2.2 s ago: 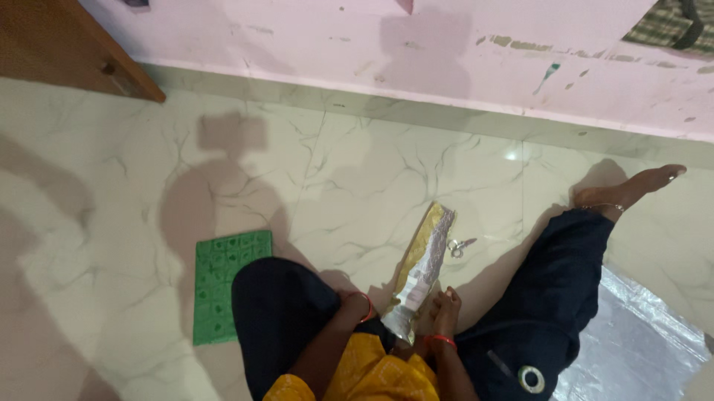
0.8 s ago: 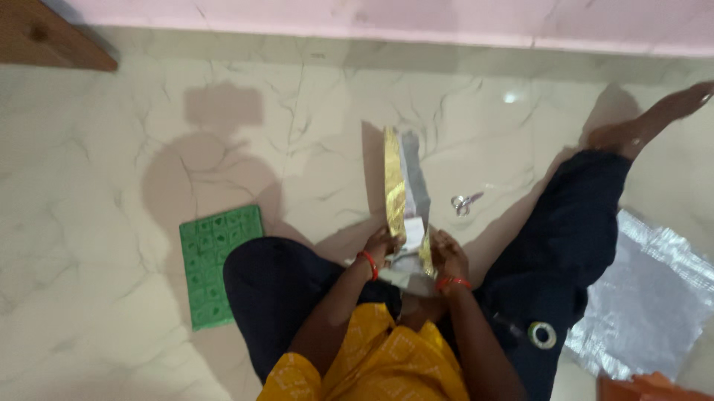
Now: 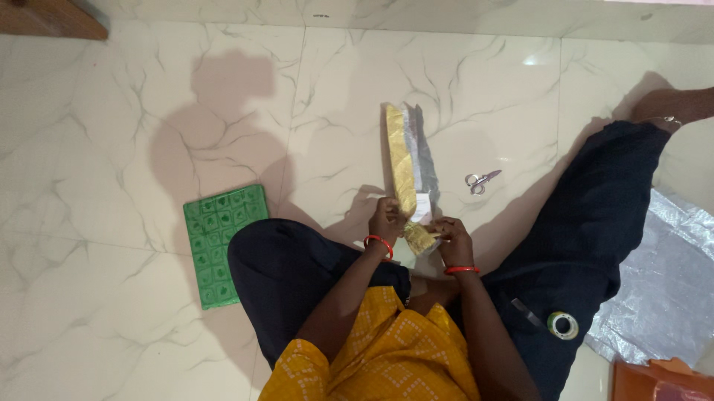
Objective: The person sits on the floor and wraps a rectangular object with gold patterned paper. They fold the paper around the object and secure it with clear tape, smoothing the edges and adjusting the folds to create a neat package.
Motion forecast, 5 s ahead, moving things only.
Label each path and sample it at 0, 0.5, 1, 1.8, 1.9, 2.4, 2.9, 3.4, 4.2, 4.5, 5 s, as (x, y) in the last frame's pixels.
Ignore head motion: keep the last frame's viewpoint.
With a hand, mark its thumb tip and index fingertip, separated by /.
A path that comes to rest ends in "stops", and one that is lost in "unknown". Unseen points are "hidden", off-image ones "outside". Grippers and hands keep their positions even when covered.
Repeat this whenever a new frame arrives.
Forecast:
gold patterned wrapping paper: (411, 178) (435, 165) (425, 174) (430, 175) (429, 175) (419, 177) (417, 177) (411, 183) (428, 192) stops
small white box: (422, 208) (429, 203) (429, 203) (429, 203) (429, 203) (429, 208) (427, 208) (426, 212) (435, 224) (428, 227) (433, 231)
left hand: (404, 214)/(395, 205) (401, 220)/(399, 196) (400, 217)/(410, 207) (399, 219)/(411, 209) (403, 219)/(415, 211) (406, 222)/(418, 213) (404, 217)/(420, 207) (419, 212)/(416, 207) (425, 228)/(432, 211) (416, 228)/(431, 212) (423, 231)/(428, 209)
right hand: (439, 242)/(431, 227) (453, 221)/(453, 211) (443, 222)/(439, 207) (451, 221)/(452, 209) (446, 224)/(444, 215) (419, 237)/(440, 217) (422, 248)/(427, 240) (424, 253)/(427, 245) (460, 222)/(442, 226) (450, 232)/(436, 222) (453, 235)/(440, 226)

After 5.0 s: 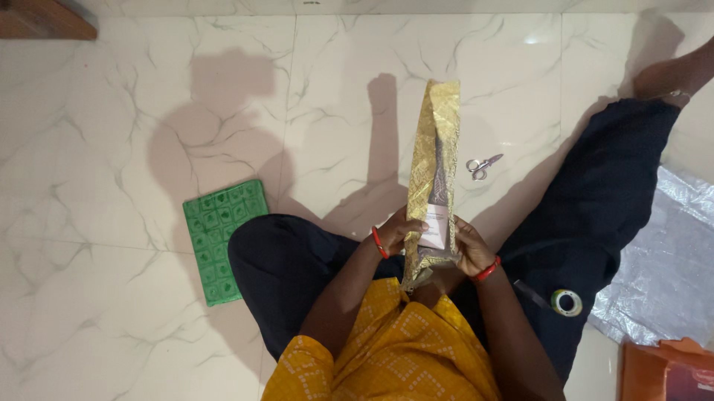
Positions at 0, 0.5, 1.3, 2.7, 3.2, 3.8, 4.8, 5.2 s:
gold patterned wrapping paper: (431, 182) (433, 185) (432, 179) (373, 176) (391, 172) (388, 178) (391, 168) (373, 176)
small white box: (434, 226) (432, 227) (426, 228) (415, 196) (430, 208) (418, 211) (410, 210) (394, 202)
left hand: (425, 225)/(429, 203) (430, 227)/(431, 204) (433, 221)/(430, 211) (409, 196)/(394, 206) (426, 205)/(409, 217) (418, 208)/(414, 208) (416, 203)/(419, 192) (399, 194)/(396, 181)
right hand: (456, 228)/(443, 219) (449, 226)/(444, 222) (437, 229)/(443, 217) (493, 216)/(505, 198) (454, 215)/(455, 206) (429, 225)/(428, 215) (436, 243)/(431, 244) (430, 241)/(430, 252)

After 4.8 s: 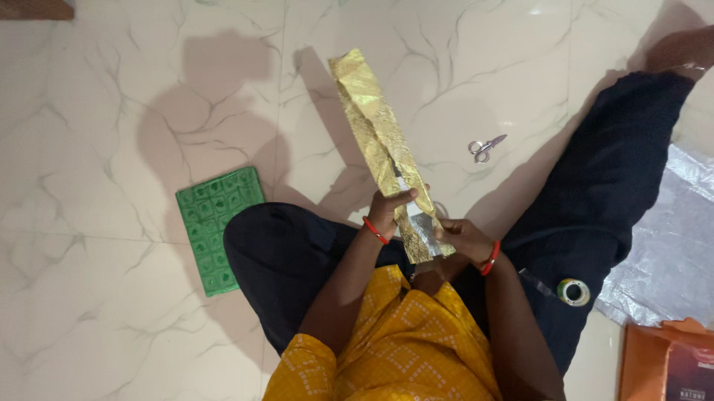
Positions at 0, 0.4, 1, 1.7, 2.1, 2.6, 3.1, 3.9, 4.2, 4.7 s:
gold patterned wrapping paper: (388, 155) (370, 163) (348, 158) (375, 180) (379, 185) (357, 170) (374, 157) (382, 159) (386, 154) (410, 152)
small white box: (409, 199) (393, 191) (386, 181) (396, 191) (418, 198) (405, 194) (404, 197) (401, 196) (402, 193) (415, 195)
left hand: (415, 191)/(418, 179) (398, 182)/(394, 168) (389, 175)/(378, 160) (392, 184)/(399, 174) (417, 190)/(424, 184) (407, 188)/(395, 172) (409, 192)/(405, 177) (407, 189)/(398, 181) (409, 188)/(397, 174) (421, 203)/(407, 195)
right hand: (437, 231)/(431, 231) (430, 228)/(430, 239) (419, 227)/(429, 225) (407, 231)/(410, 213) (425, 219)/(416, 212) (409, 224)/(439, 186) (457, 210)/(440, 208) (420, 233)/(427, 232) (425, 235)/(426, 218) (440, 234)/(436, 221)

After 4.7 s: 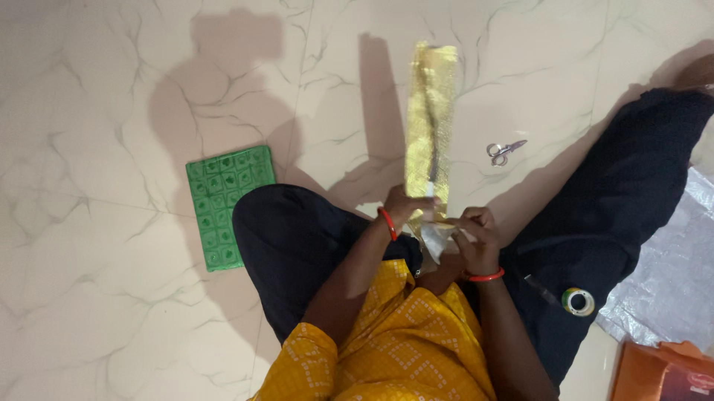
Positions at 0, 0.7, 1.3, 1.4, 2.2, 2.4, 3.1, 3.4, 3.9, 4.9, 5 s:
gold patterned wrapping paper: (431, 147) (457, 158) (455, 160) (450, 161) (449, 165) (452, 164) (478, 164) (491, 162) (497, 166) (449, 178) (435, 183)
left hand: (437, 201)/(422, 191) (448, 218)/(448, 203) (449, 219)/(448, 201) (449, 217)/(446, 201) (443, 212)/(447, 211) (435, 209)/(437, 199) (416, 212)/(409, 192) (430, 231)/(429, 216) (439, 233)/(441, 222) (421, 222)/(420, 203) (428, 226)/(426, 221)
right hand: (453, 233)/(451, 220) (461, 214)/(469, 196) (461, 212)/(464, 205) (460, 213)/(465, 208) (457, 213)/(480, 199) (458, 212)/(475, 200) (467, 211)/(459, 196) (472, 211)/(466, 193) (478, 210)/(474, 193) (456, 224)/(453, 209) (449, 228)/(457, 214)

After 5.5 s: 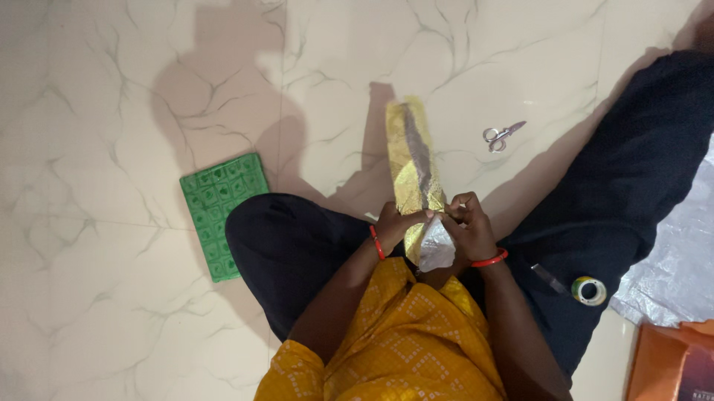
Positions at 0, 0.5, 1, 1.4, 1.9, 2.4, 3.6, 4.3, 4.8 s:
gold patterned wrapping paper: (417, 182) (394, 176) (398, 183) (377, 187) (378, 194) (363, 191) (372, 195) (390, 171) (404, 166)
left hand: (431, 214)/(426, 214) (411, 178)/(407, 189) (410, 183)/(406, 182) (399, 180)/(392, 203) (403, 186)/(411, 191) (399, 186)/(402, 194) (420, 199)/(422, 213) (428, 209)/(433, 215) (423, 202)/(417, 197)
right hand: (441, 216)/(453, 206) (434, 230)/(453, 219) (439, 231)/(442, 226) (423, 226)/(430, 221) (424, 237)/(428, 242) (422, 233)/(437, 221) (426, 223)/(430, 224) (440, 228)/(433, 214) (471, 223)/(474, 210)

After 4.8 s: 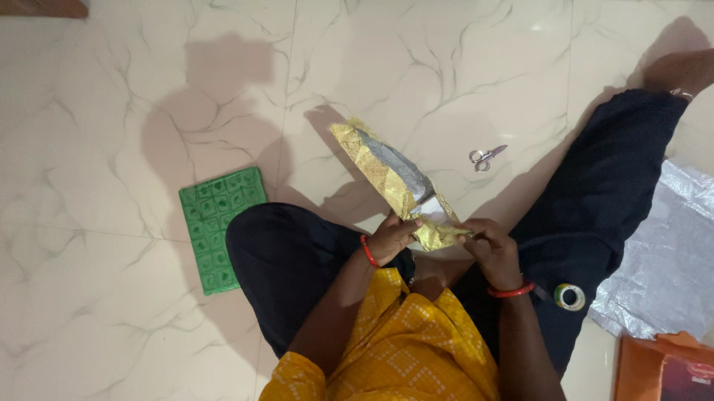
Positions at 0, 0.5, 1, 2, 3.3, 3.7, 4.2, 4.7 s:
gold patterned wrapping paper: (400, 185) (420, 165) (419, 163) (427, 175) (422, 186) (425, 188) (442, 168) (442, 164)
small white box: (430, 208) (435, 208) (438, 209) (432, 217) (427, 218) (435, 216) (447, 204) (441, 205)
left hand: (418, 220)/(412, 216) (417, 214)/(418, 207) (418, 215)/(415, 217) (421, 223)/(408, 230) (412, 219)/(415, 217) (418, 218)/(423, 215) (428, 226)/(418, 224) (422, 219)/(425, 214)
right hand: (465, 238)/(468, 226) (452, 226)/(452, 222) (448, 223)/(449, 218) (446, 226)/(444, 217) (448, 233)/(442, 225) (450, 227)/(449, 219) (456, 219)/(456, 212) (449, 221)/(452, 215)

